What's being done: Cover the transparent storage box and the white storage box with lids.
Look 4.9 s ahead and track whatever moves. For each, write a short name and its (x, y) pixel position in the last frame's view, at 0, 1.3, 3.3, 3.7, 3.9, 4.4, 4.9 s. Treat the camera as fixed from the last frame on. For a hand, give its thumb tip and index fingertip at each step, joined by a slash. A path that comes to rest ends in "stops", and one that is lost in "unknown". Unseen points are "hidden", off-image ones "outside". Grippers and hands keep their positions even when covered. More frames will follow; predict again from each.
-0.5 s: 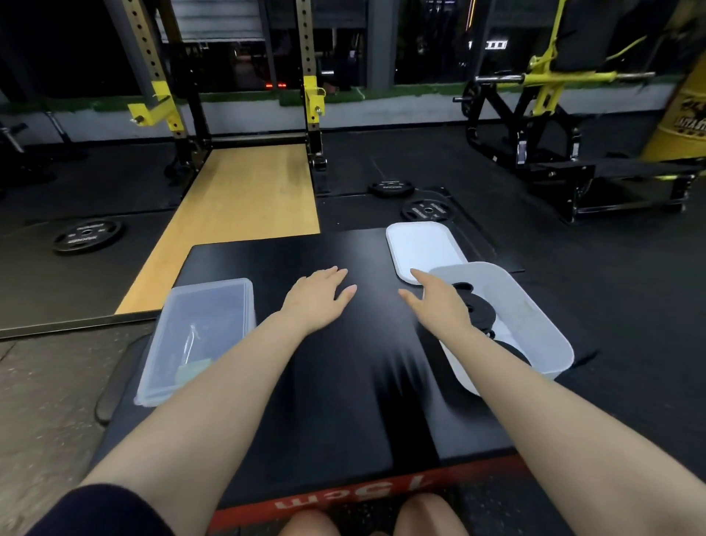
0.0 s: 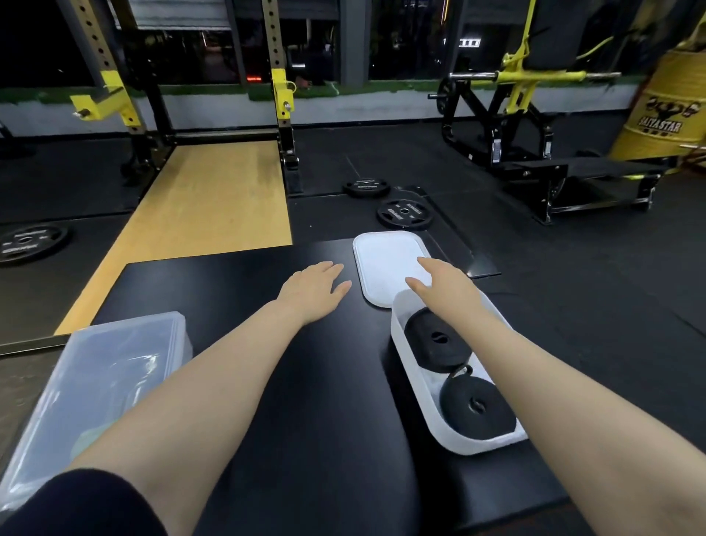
white plastic lid: (392, 266) (392, 266) (335, 295) (359, 344) (387, 347) (446, 353) (463, 359)
left hand: (347, 279)/(340, 259) (364, 281)/(360, 278) (281, 318)/(293, 311) (298, 340)/(305, 328) (320, 347)/(323, 330) (386, 359)/(399, 350) (407, 369)/(413, 365)
right hand: (411, 275)/(421, 255) (410, 280)/(413, 262) (412, 298)/(414, 301) (430, 322)/(410, 310) (442, 319)/(439, 335) (483, 332)/(484, 312) (490, 336)/(501, 315)

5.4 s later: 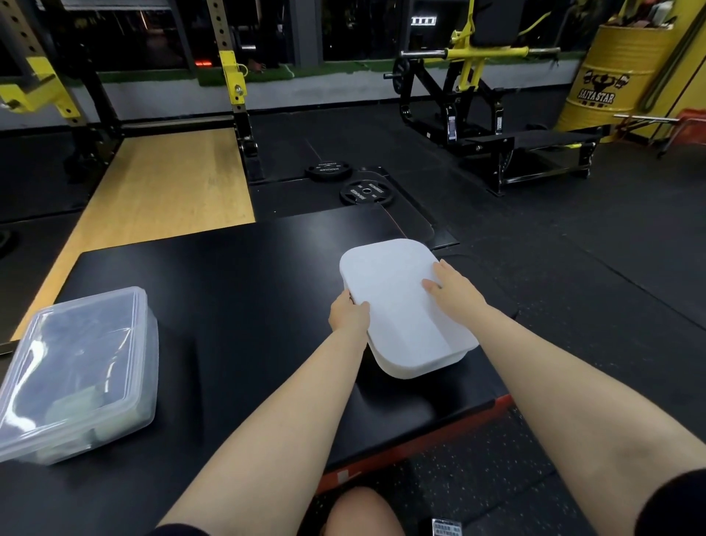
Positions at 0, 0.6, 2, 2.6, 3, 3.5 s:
white plastic lid: (404, 303) (405, 303) (386, 299) stops
white storage box: (417, 348) (417, 348) (394, 349) stops
left hand: (360, 310)/(367, 299) (361, 310)/(369, 299) (336, 300)/(346, 296) (333, 303)/(344, 298) (333, 298)/(334, 268) (345, 299)/(332, 273)
right hand: (428, 278)/(435, 263) (427, 280)/(437, 268) (431, 281)/(434, 292) (420, 281)/(424, 272) (421, 282)/(421, 279) (411, 288)/(424, 272)

